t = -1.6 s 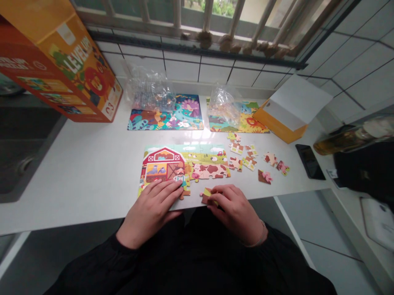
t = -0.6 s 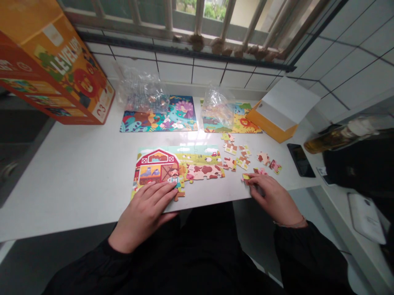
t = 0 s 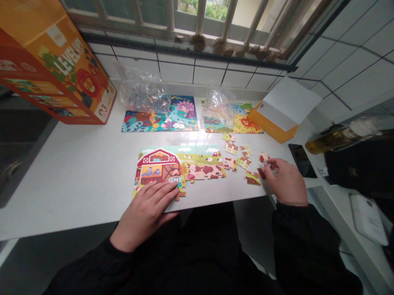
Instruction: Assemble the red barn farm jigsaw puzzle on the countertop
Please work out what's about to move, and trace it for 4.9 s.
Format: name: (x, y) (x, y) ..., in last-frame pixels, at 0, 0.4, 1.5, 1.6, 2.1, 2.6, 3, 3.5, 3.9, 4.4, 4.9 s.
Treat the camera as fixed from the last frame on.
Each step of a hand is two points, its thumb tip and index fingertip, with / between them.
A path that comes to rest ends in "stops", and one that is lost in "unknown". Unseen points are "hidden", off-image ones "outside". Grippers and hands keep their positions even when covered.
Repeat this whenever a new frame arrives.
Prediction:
green puzzle piece with cow legs: (246, 152) (246, 152) (246, 152) (246, 152) (247, 151) (241, 153) (213, 177) (200, 188) (247, 166) (252, 148) hidden
right hand: (265, 166)/(266, 165) (259, 159)/(266, 157) (236, 155)/(238, 148) (236, 155)/(238, 148) (246, 155)/(250, 146) (243, 158)/(245, 147) (219, 183)/(215, 177) (207, 193)/(202, 189) (239, 165)/(241, 160) (249, 147)/(251, 145) (226, 141)/(230, 136)

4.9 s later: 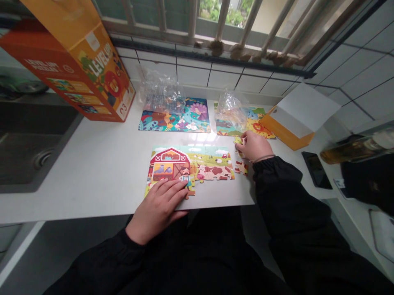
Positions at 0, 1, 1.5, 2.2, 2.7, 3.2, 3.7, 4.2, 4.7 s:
yellow-green grass puzzle piece: (239, 141) (239, 143) (202, 185) (197, 188) stops
right hand: (237, 144)/(242, 139) (240, 148)/(243, 140) (203, 190)/(202, 184) (197, 192)/(201, 187) (200, 192)/(201, 187) (204, 193)/(202, 186) (237, 175)/(240, 165) (243, 176)/(242, 170) (244, 182)/(244, 175)

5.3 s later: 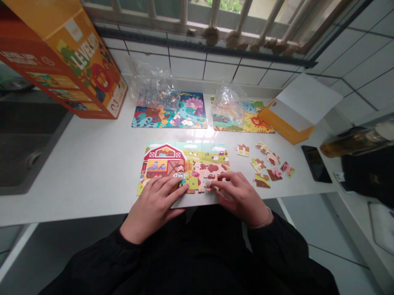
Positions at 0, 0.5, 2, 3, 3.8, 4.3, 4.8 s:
cow rump puzzle piece: (215, 178) (208, 183) (211, 184) (212, 184) (212, 183) (211, 181) (220, 182)
left hand: (182, 206)/(188, 186) (182, 206)/(188, 187) (203, 207)/(210, 190) (202, 206)/(209, 191) (201, 209)/(209, 187) (205, 206)/(208, 179) (206, 207)/(208, 181)
right hand: (223, 192)/(213, 183) (218, 193)/(207, 185) (222, 190)/(215, 188) (221, 191)/(222, 186) (223, 195)/(216, 194) (222, 196)/(214, 193) (229, 196)/(222, 189)

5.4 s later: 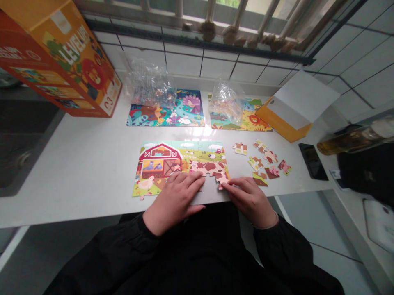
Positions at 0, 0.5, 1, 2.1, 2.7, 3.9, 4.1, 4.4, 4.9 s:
spotted cow belly puzzle piece: (271, 157) (271, 157) (271, 157) (209, 185) (213, 183) (208, 185) stops
left hand: (202, 206)/(204, 180) (202, 204)/(205, 181) (203, 204)/(205, 184) (198, 205)/(201, 191) (199, 205)/(202, 190) (198, 205)/(201, 190) (199, 205)/(202, 189) (200, 207)/(206, 190) (200, 208)/(206, 190)
right hand: (232, 191)/(221, 185) (227, 191)/(221, 184) (269, 162)/(279, 155) (219, 190)/(213, 188) (215, 190)/(219, 184) (210, 187)/(213, 179) (218, 187)/(214, 178) (219, 189)/(214, 181) (217, 190)/(214, 188)

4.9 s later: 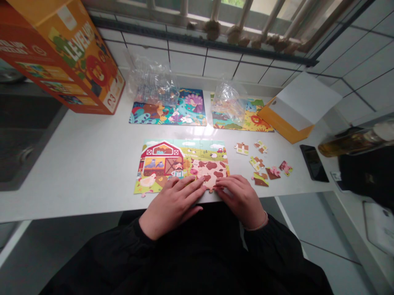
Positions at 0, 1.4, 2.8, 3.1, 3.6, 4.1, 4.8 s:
partly assembled red barn farm puzzle: (183, 164) (183, 164) (190, 161) (194, 160) stops
spotted cow belly puzzle piece: (209, 182) (216, 176) stops
brown corner puzzle piece with pig: (273, 173) (273, 173) (273, 173) (274, 174) (276, 181) (265, 173) (156, 199)
left hand: (201, 206)/(207, 189) (200, 203)/(207, 189) (146, 191)/(143, 178) (152, 193)/(148, 181) (151, 191)/(150, 182) (145, 189)/(150, 182) (154, 203)/(155, 186)
right hand: (218, 189)/(215, 186) (276, 167)/(287, 165) (280, 163)/(287, 154) (274, 174)/(275, 165) (275, 184)/(275, 176) (262, 180)/(268, 171) (160, 209)/(162, 203)

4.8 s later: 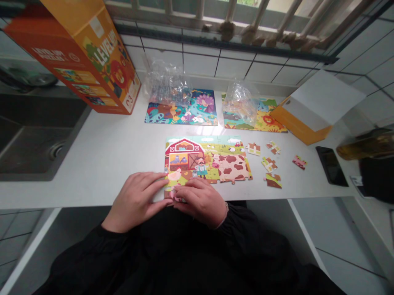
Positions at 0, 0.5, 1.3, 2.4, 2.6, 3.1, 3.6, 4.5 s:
green puzzle piece with pink pig: (299, 162) (299, 162) (299, 162) (300, 162) (300, 162) (304, 166) (303, 171) (298, 178)
left hand: (168, 198)/(169, 182) (168, 203)/(170, 189) (167, 203)/(169, 192) (167, 197)/(172, 180) stops
right hand: (174, 204)/(176, 198) (174, 205)/(174, 200) (175, 204)/(173, 198) (278, 161)/(285, 157) (297, 164)/(307, 159) (297, 166)/(302, 165) (297, 168)/(301, 166) (297, 179)/(300, 172)

